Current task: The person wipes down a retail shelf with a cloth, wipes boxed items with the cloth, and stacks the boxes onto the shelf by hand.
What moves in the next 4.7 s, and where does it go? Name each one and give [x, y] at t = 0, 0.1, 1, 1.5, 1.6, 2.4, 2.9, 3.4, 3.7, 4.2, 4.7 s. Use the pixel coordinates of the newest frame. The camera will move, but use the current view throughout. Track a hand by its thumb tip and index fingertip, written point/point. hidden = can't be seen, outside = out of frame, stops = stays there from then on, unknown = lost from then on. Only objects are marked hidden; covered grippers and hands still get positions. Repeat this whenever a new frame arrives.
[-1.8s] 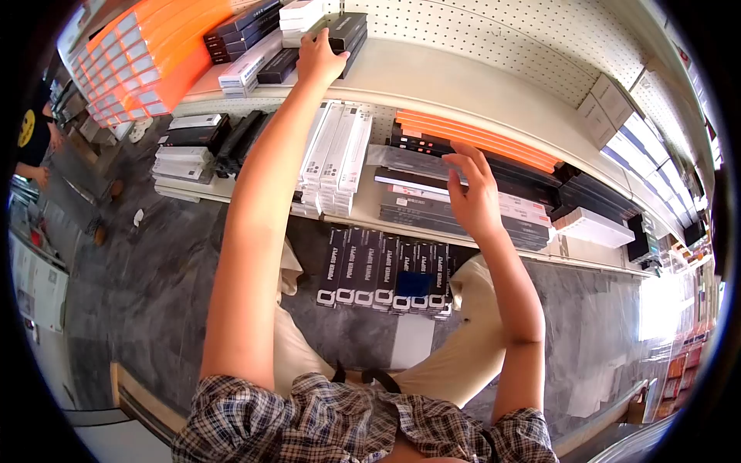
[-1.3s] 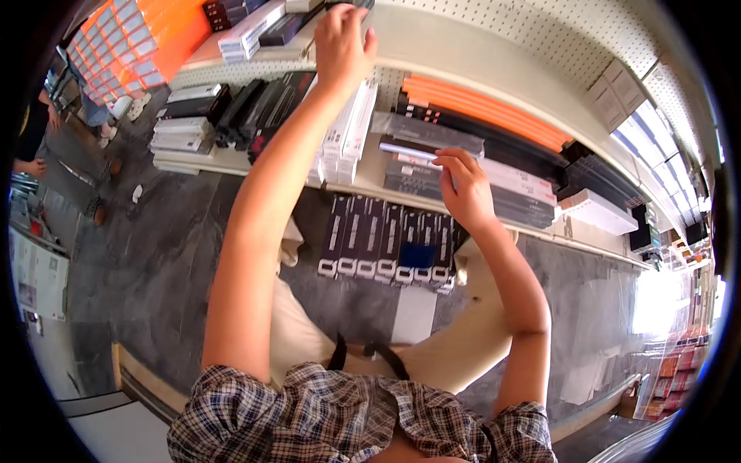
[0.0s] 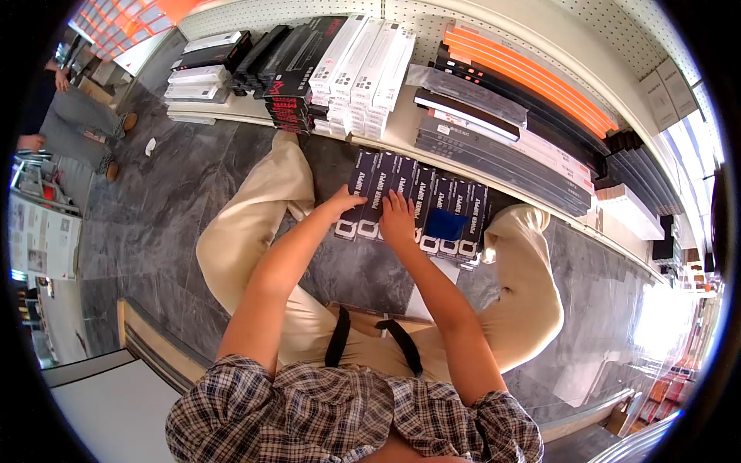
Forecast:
navy power supply boxes: [358, 192] [358, 190] [376, 164] [405, 157] [412, 158] outside outside outside outside outside outside
left hand: [366, 200]/[358, 193] [366, 198]/[357, 191] [386, 152]/[385, 165] [398, 143]/[401, 147] [404, 150]/[406, 151] outside [389, 9]/outside outside outside outside [351, 185]/[344, 176]
right hand: [383, 216]/[385, 197] [383, 216]/[385, 198] [354, 209]/[384, 181] [413, 192]/[432, 169] [405, 194]/[433, 168] outside outside outside outside outside [404, 207]/[401, 202]

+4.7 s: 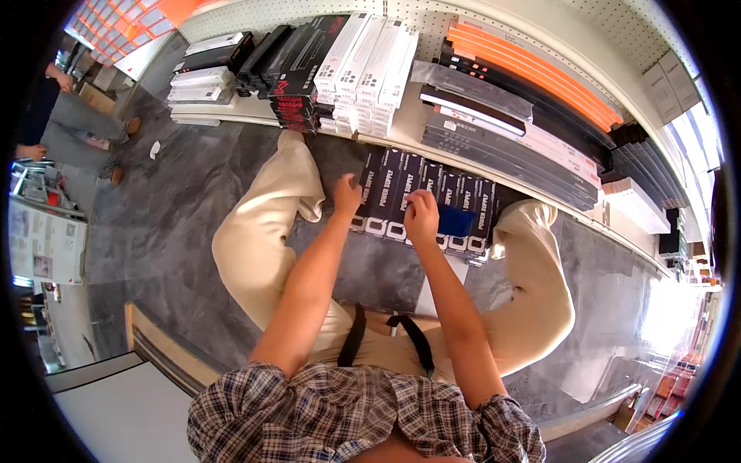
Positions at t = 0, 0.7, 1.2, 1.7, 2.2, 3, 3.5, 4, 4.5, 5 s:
navy power supply boxes: [366, 190] [366, 190] [365, 187] [362, 182] [383, 162] outside outside outside outside outside
left hand: [358, 183]/[351, 174] [369, 192]/[359, 197] [369, 191]/[361, 196] [369, 199]/[355, 202] [392, 183]/[365, 187] outside outside outside outside [398, 5]/outside
right hand: [413, 205]/[409, 199] [396, 218]/[394, 210] [394, 221]/[392, 213] [395, 223]/[393, 213] [396, 194]/[399, 183] outside outside outside outside [493, 51]/[497, 24]

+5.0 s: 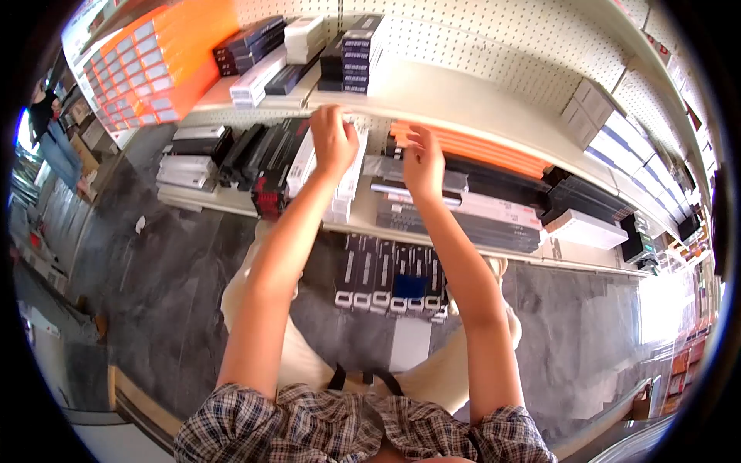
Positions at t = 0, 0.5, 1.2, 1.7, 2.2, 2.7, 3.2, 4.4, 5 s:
navy power supply boxes: [347, 270] [347, 270] [350, 265] [351, 247] [407, 186] [388, 69] [383, 68] hidden hidden
left hand: [345, 125]/[347, 111] [342, 267]/[336, 265] [352, 274]/[345, 272] [355, 266]/[338, 254] [402, 227]/[393, 191] [338, 131]/[326, 98] [370, 115]/[360, 87] [355, 279]/[353, 282] [350, 264]/[346, 269]
right hand: [411, 149]/[412, 129] [383, 289]/[381, 282] [354, 308]/[353, 279] [342, 302]/[356, 272] [397, 251]/[405, 237] [391, 97]/[384, 69] [381, 83]/[385, 70] [364, 296]/[360, 291] [358, 295]/[360, 278]

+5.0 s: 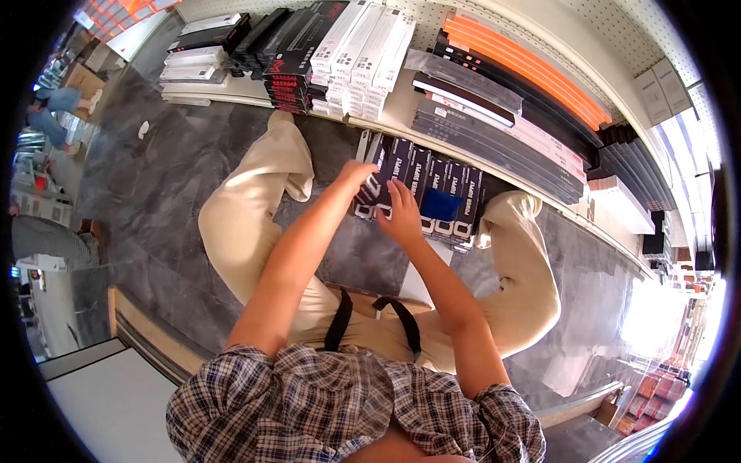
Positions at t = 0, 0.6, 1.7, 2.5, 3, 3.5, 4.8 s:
navy power supply boxes: [370, 162] [456, 103] outside hidden hidden hidden outside
navy power supply boxes: hidden hidden [370, 174] [375, 180] [372, 167] [406, 145] outside
left hand: [376, 169]/[370, 174] [455, 141]/[441, 147] outside [374, 197]/[367, 196] [366, 174]/[364, 177] [395, 162]/[393, 135] outside
right hand: [382, 208]/[387, 187] [419, 180]/[449, 164] outside [402, 198]/[397, 192] [402, 199]/[401, 190] [382, 198]/[401, 159] outside

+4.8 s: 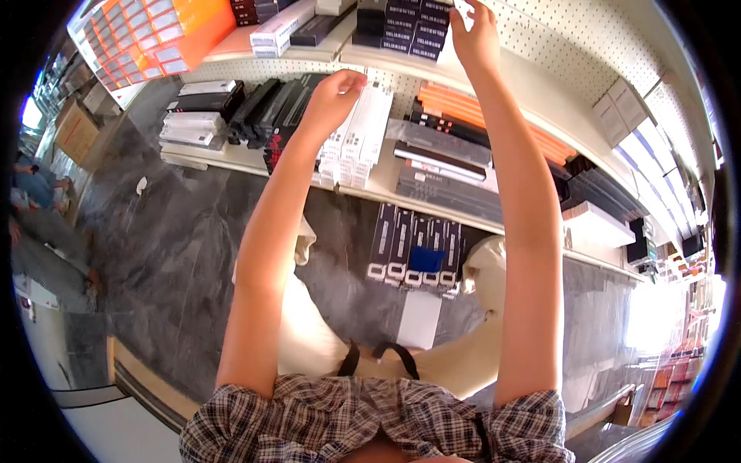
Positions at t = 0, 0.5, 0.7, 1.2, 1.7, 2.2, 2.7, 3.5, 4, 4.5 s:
left hand: [360, 87]/[363, 81] [386, 191]/[386, 189] [379, 240]/[364, 235] [388, 253]/[385, 250] [386, 250]/[385, 252] [387, 252]/[373, 242] [387, 252]/[373, 246] [390, 250]/[370, 241] [374, 243]/[371, 244] [378, 247]/[370, 247]
right hand: [454, 14]/[467, 0] [427, 243]/[422, 232] [397, 264]/[397, 249] [391, 278]/[396, 258] [392, 280]/[396, 257] [395, 279]/[396, 257] [394, 282]/[396, 258] [385, 285]/[384, 260] [379, 286]/[379, 269] [368, 285]/[384, 261]

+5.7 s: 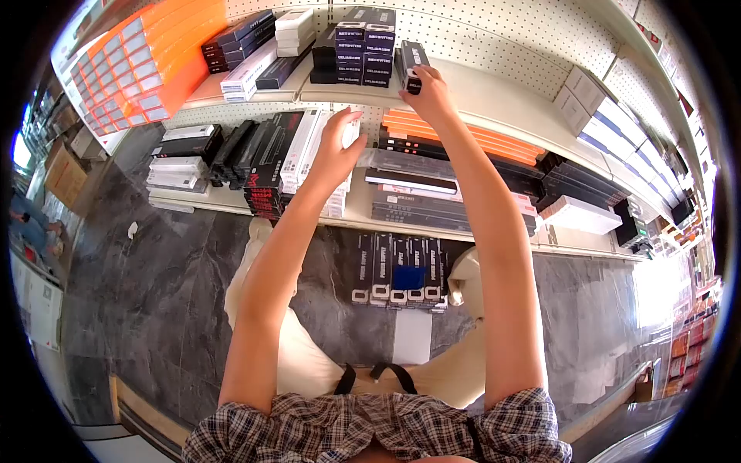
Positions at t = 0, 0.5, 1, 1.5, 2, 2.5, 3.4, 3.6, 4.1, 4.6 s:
left hand: [368, 139]/[359, 115] [354, 101]/[338, 68] [353, 49]/[330, 33] [343, 45]/[337, 36] [348, 51]/[336, 34] [372, 70]/[329, 37] [345, 193]/[347, 183] [352, 259]/[351, 249] [361, 273]/[366, 280] [368, 276]/[364, 283]
right hand: [404, 91]/[417, 66] [402, 77]/[404, 65] [398, 58]/[411, 53] [395, 67]/[396, 54] [395, 69]/[401, 53] [392, 78]/[408, 62] [413, 222]/[410, 215] [386, 289]/[382, 287] [377, 294]/[373, 290] [366, 300]/[370, 285]

